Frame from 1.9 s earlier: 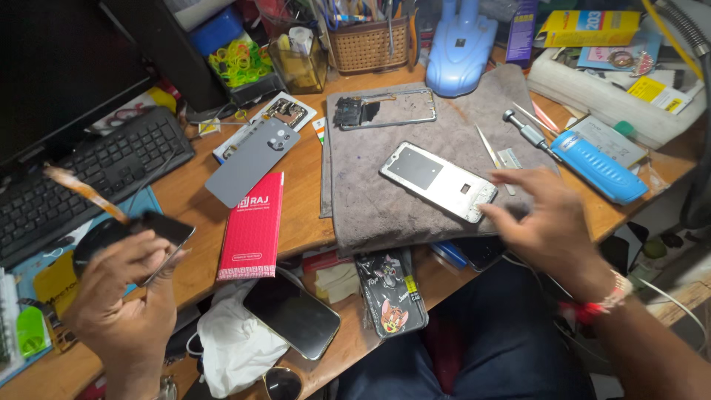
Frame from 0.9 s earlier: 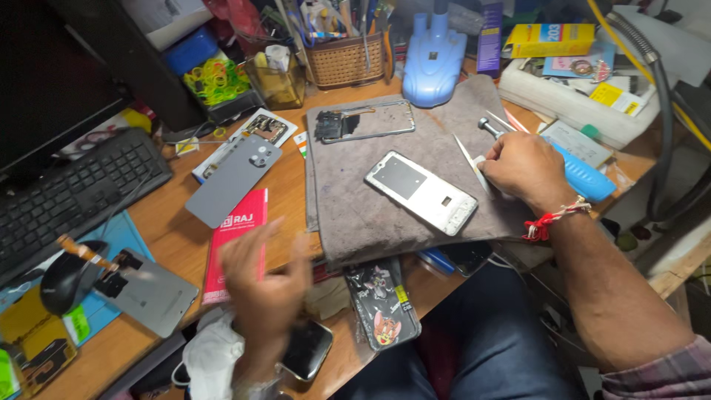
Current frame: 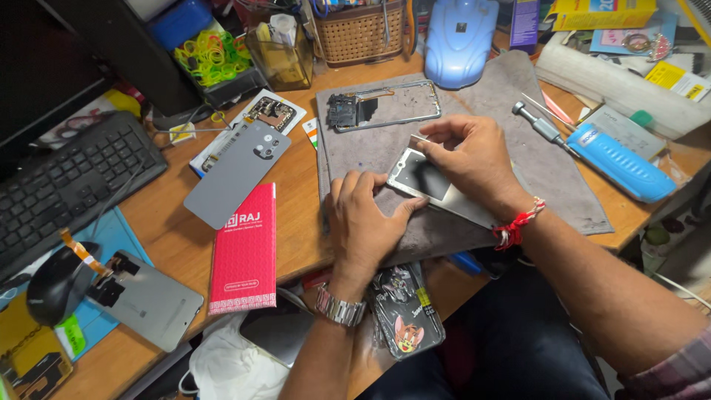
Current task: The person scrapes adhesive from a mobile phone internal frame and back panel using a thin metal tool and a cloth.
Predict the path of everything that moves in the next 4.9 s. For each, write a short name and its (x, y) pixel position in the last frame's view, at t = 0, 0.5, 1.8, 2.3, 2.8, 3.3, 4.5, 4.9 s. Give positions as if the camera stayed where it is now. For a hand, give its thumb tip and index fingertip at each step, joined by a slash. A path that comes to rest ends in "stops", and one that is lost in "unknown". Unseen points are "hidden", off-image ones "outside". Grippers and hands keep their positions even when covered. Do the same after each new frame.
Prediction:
thin metal razor blade: (419, 141) (402, 146) (393, 166) (388, 168) (392, 166) (389, 169) (388, 186) (390, 181)
left hand: (422, 202)/(384, 185) (407, 194)/(379, 185) (397, 204)/(380, 189) stops
right hand: (420, 145)/(421, 136) (417, 153)/(412, 144) (406, 172)/(408, 166) (401, 177)/(398, 168) (403, 177)/(398, 169) (402, 177)/(401, 170) (400, 190)/(397, 182) (400, 186)/(396, 177)

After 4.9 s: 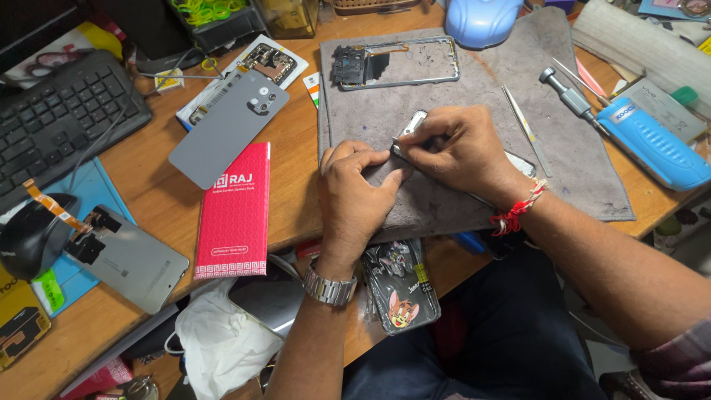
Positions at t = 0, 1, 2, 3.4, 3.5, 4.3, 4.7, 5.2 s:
silver-white phone internal frame: (458, 163) (458, 162) (467, 168) (469, 162) (470, 166) (440, 37) (389, 107) (436, 118)
thin metal razor blade: (396, 144) (396, 142) hidden (443, 97) (436, 85) hidden hidden hidden
grey cloth: (444, 200) (444, 200) (444, 200) (444, 200) (444, 200) (513, 153) (496, 131) (490, 128)
left hand: (403, 175)/(385, 158) (404, 175)/(386, 158) (500, 249)/(473, 266) (474, 226)/(423, 188) (472, 234)/(427, 185) (417, 68)/(403, 51) (345, 145)/(342, 140) (382, 161)/(392, 144)
right hand: (406, 151)/(403, 141) (404, 148)/(404, 140) (651, 42)/(651, 30) (456, 99)/(453, 92) (446, 84)/(444, 75) (505, 233)/(504, 218) (562, 216)/(546, 204) (661, 159)/(669, 158)

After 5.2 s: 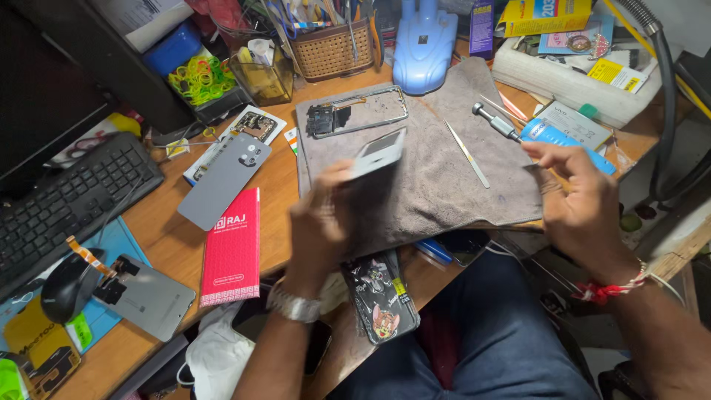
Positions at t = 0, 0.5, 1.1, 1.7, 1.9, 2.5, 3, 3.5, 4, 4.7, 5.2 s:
silver-white phone internal frame: (375, 158) (416, 160) (416, 160) (407, 159) stops
thin metal razor blade: hidden (492, 165) (504, 155) (394, 113) (392, 115) (391, 116) (389, 117) (389, 117) (386, 123) (388, 117) (386, 127)
grey cloth: (420, 161) (383, 171) (373, 168) stops
left hand: (337, 193)/(342, 179) (341, 206)/(308, 202) (338, 192)/(315, 181) (444, 204)/(382, 178) (437, 200)/(381, 182) (437, 202)/(382, 186) stops
right hand: (537, 167)/(543, 166) (505, 168)/(503, 164) (514, 156)/(513, 154) (399, 111)/(400, 108) (399, 112)/(398, 108) (397, 114)/(396, 110) (395, 116)/(393, 110) (394, 116)/(393, 109) (393, 125)/(388, 118) (395, 116)/(392, 112) (398, 123)/(389, 121)

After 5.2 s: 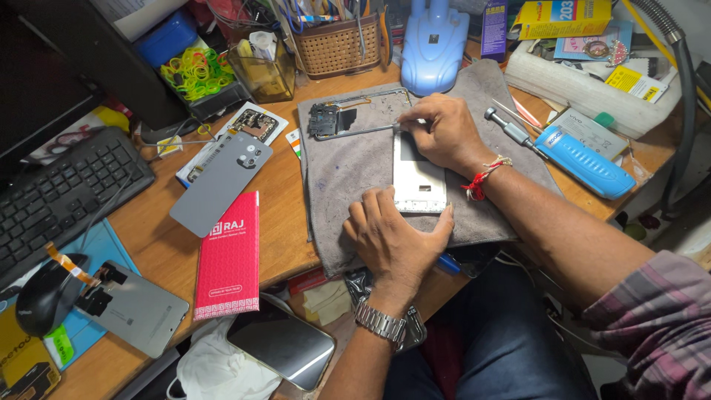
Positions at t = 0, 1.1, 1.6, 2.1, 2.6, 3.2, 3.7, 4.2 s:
thin metal razor blade: (398, 126) (396, 127) (398, 149) (399, 180) (452, 130) (434, 115) (422, 113) (416, 117)
right hand: (411, 121)/(402, 119) (405, 125)/(399, 120) (411, 151)/(400, 145) (412, 181)/(403, 177) (453, 131)/(444, 117) (441, 119)/(439, 112) (426, 113)/(430, 109) (421, 120)/(426, 117)

